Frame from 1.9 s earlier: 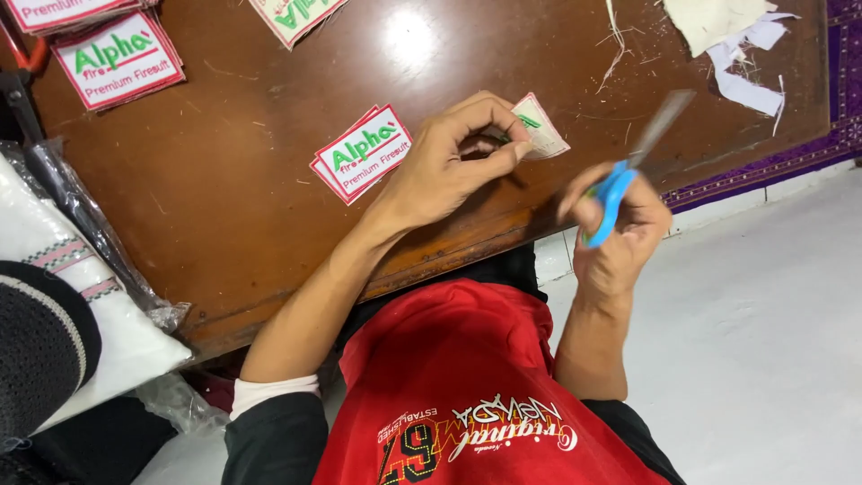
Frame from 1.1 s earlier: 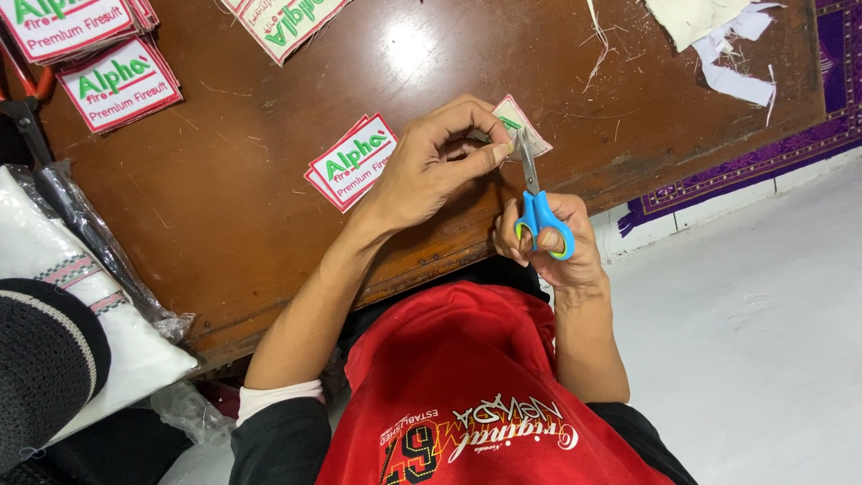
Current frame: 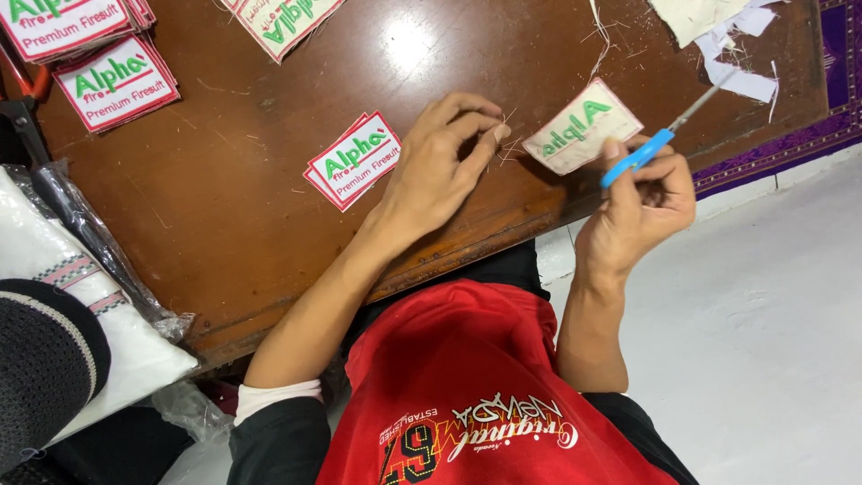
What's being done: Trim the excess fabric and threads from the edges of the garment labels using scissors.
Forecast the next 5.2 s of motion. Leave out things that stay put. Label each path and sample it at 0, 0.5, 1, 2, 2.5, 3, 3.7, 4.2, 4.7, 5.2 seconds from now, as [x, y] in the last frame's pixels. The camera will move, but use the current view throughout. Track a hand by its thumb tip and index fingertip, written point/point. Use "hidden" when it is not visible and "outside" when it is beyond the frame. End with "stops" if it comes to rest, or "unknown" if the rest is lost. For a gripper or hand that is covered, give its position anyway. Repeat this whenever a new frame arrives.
blue-handled scissors: [665, 135] [595, 144] [559, 170] [531, 180] [527, 185] [525, 182] [517, 173] [601, 149] [578, 141] [583, 141]
embroidered Alpha label: [582, 128] [519, 180] [497, 149] [484, 153] [485, 151] [484, 148] [495, 138] [493, 154] [510, 145] [517, 143]
left hand: [498, 132]/[503, 132] [513, 159]/[531, 116] [505, 135]/[509, 104] [493, 134]/[500, 102] [491, 132]/[497, 103] [482, 132]/[496, 103] [497, 131]/[499, 98] [502, 135]/[499, 95] [519, 148]/[520, 125] [509, 136]/[508, 131]
right hand: [612, 142]/[626, 186] [546, 171]/[574, 199] [529, 215]/[531, 214] [545, 219]/[516, 237] [545, 226]/[516, 246] [547, 218]/[518, 242] [540, 211]/[496, 236] [542, 169]/[563, 194] [531, 158]/[559, 196] [537, 153]/[562, 195]

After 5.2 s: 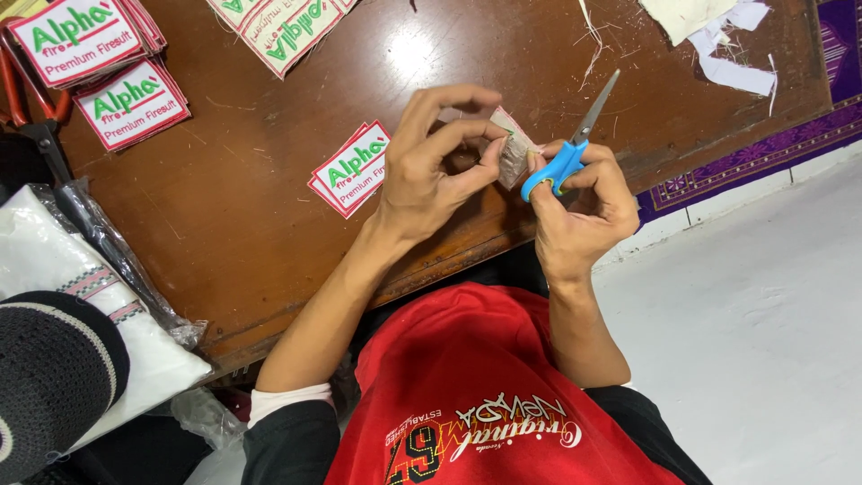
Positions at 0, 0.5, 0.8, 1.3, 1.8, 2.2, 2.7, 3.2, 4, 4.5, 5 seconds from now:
blue-handled scissors: [576, 141] [586, 148] [527, 199] [517, 190] [516, 189] [571, 143] [661, 127] [618, 132] [590, 139] [572, 145] [566, 139]
embroidered Alpha label: [510, 145] [506, 138] [510, 146] [509, 146] [508, 147] [511, 151] [591, 132] [537, 105] [517, 105] stops
left hand: [501, 139]/[500, 134] [495, 138]/[497, 129] [495, 137]/[498, 125] [493, 139]/[495, 130] [494, 138]/[495, 133] [496, 137]/[499, 128] [489, 164]/[508, 122] [506, 146]/[506, 106] [516, 154]/[436, 38] [525, 158]/[515, 146] [518, 157]/[522, 155]
right hand: [532, 155]/[558, 195] [527, 167]/[556, 203] [500, 244]/[531, 251] [497, 234]/[522, 241] [494, 229]/[519, 237] [524, 164]/[555, 193] [606, 136]/[628, 178] [566, 144]/[584, 186] [541, 160]/[571, 196] [534, 172]/[570, 203] [532, 166]/[558, 194]

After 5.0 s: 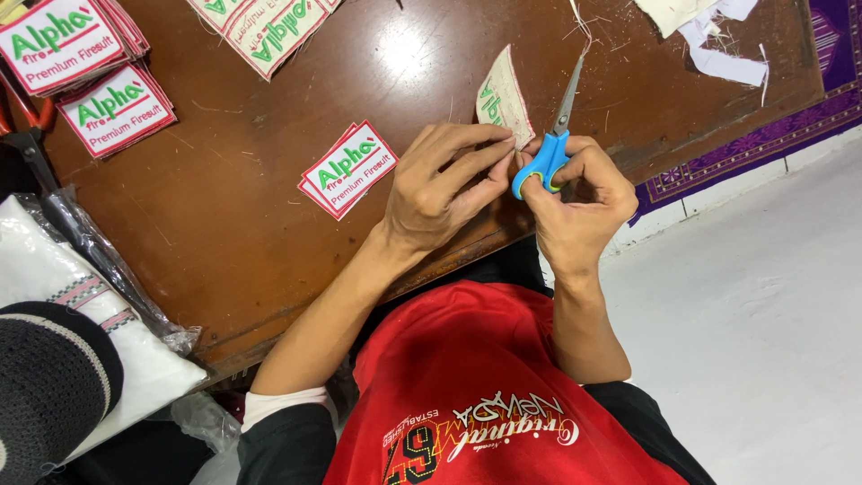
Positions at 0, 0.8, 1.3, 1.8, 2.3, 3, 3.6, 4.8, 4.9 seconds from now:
blue-handled scissors: [558, 133] [554, 136] [546, 135] [550, 135] [545, 138] [510, 197] [521, 187] [511, 191] [511, 191]
embroidered Alpha label: [502, 102] [494, 105] [494, 110] [486, 108] [468, 158] [457, 146] [460, 137] [475, 127] [475, 127]
left hand: [509, 152]/[513, 151] [507, 149]/[510, 149] [506, 148]/[507, 148] [502, 145]/[495, 143] [493, 175]/[487, 166] [478, 152]/[476, 145] [476, 143]/[474, 139] [467, 121]/[472, 125] [466, 122]/[473, 125]
right hand: [524, 161]/[550, 189] [521, 162]/[544, 188] [520, 163]/[544, 191] [513, 159]/[540, 189] [502, 174]/[544, 193] [504, 246]/[510, 246] [512, 237]/[524, 239] [520, 235]/[503, 245] [520, 235]/[503, 245]

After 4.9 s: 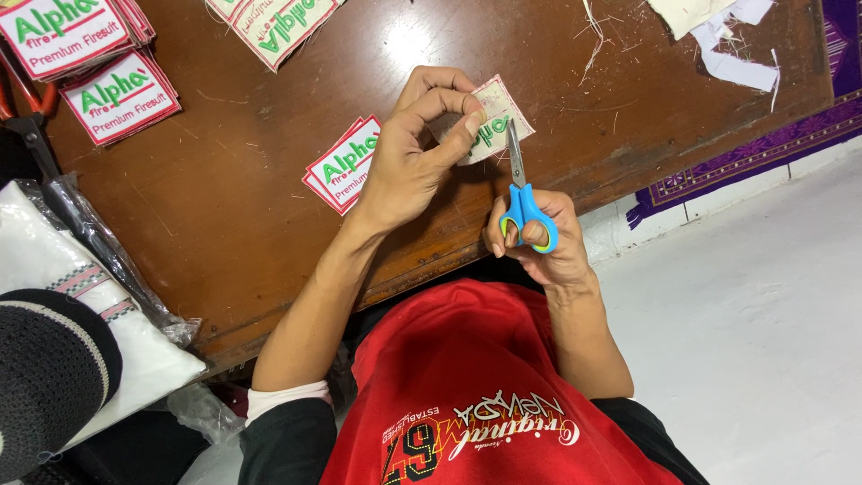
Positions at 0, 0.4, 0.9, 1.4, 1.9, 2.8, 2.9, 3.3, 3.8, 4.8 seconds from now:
blue-handled scissors: [520, 187] [510, 216] [593, 119] [697, 110] [654, 111] [508, 189] [510, 190] [514, 186] [574, 147] [577, 99]
embroidered Alpha label: [486, 121] [482, 118] [498, 130] [593, 95] [555, 119] [503, 87] [502, 88] [502, 91] [500, 84] [518, 100]
left hand: [477, 116]/[484, 119] [474, 115]/[481, 115] [492, 127]/[499, 130] [515, 150]/[509, 159] [492, 173]/[501, 96] [487, 134]/[482, 91] [488, 136]/[480, 95] [490, 137]/[481, 93] [491, 135]/[481, 94] [504, 142]/[495, 101]
right hand: [528, 232]/[509, 242] [515, 268]/[516, 263] [538, 146]/[572, 177] [642, 117]/[654, 162] [610, 127]/[623, 155] [511, 237]/[494, 246] [515, 236]/[496, 248] [522, 233]/[498, 244] [521, 175]/[549, 195] [524, 124]/[562, 157]

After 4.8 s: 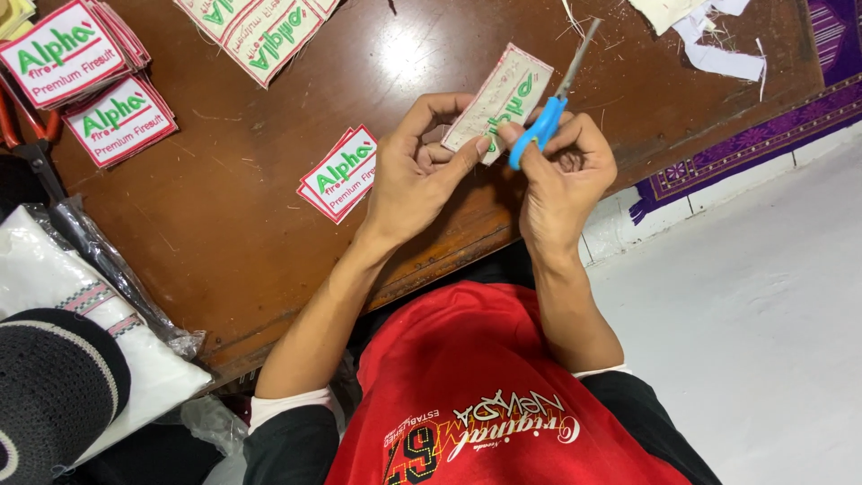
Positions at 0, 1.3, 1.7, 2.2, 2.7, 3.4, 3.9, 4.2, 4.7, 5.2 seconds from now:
blue-handled scissors: [556, 100] [565, 100] [561, 119] [528, 124] [579, 102] [618, 96] [579, 90] [585, 89] [562, 114] [562, 112]
embroidered Alpha label: [498, 104] [485, 98] [489, 108] [484, 111] [490, 101] [483, 89] [503, 110] [510, 105] [247, 60] [153, 124]
left hand: [487, 145]/[477, 106] [483, 142]/[468, 101] [486, 151]/[472, 105] [484, 146]/[475, 100] [484, 140]/[469, 93] [470, 137]/[460, 83] [449, 146]/[482, 97] [468, 134]/[480, 104] [217, 104]/[208, 87] [144, 165]/[123, 147]
right hand: [506, 127]/[545, 157] [509, 125]/[541, 161] [511, 132]/[543, 178] [507, 138]/[524, 175] [529, 124]/[555, 157] [567, 109]/[586, 157] [531, 121]/[562, 151] [539, 117]/[565, 147] [516, 124]/[534, 165] [520, 118]/[541, 165]

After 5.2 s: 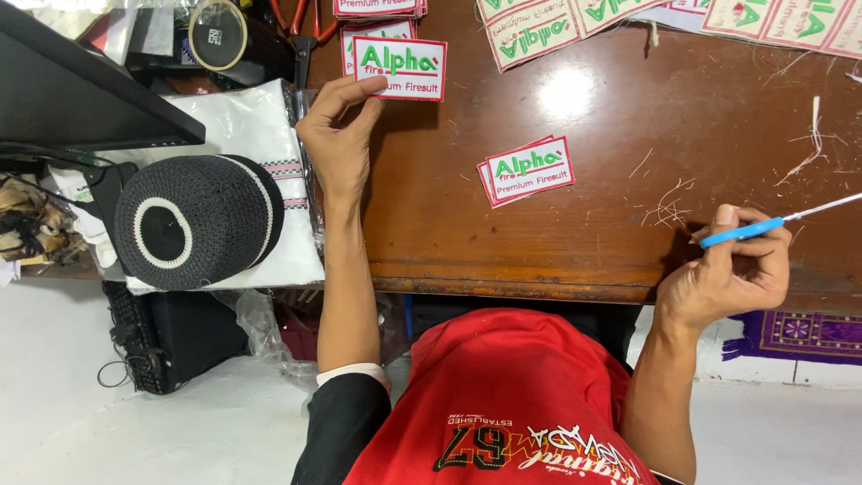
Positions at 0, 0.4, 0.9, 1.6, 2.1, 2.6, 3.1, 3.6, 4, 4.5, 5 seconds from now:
blue-handled scissors: [780, 221] [772, 232] [765, 234] [761, 233] [767, 228] [765, 224] stops
embroidered Alpha label: [400, 69] [375, 83] [364, 87] [372, 127] stops
embroidered Alpha label: [379, 44] [379, 44] [379, 44] [379, 44] [370, 56] [364, 59] [365, 60] [364, 60] [364, 60] [364, 58] [335, 89]
left hand: [380, 98]/[379, 78] [360, 109]/[357, 90] [388, 116]/[345, 85] [375, 145]/[353, 129] [428, 57]/[357, 61] [408, 60]/[359, 63] [407, 66]/[352, 62] [397, 70]/[353, 62] [399, 69]/[353, 58] [405, 70]/[350, 53] [366, 90]/[323, 91]
right hand: [727, 207]/[723, 259] [719, 218]/[717, 271] [712, 219]/[711, 275] [711, 220]/[709, 273] [712, 218]/[713, 267] stops

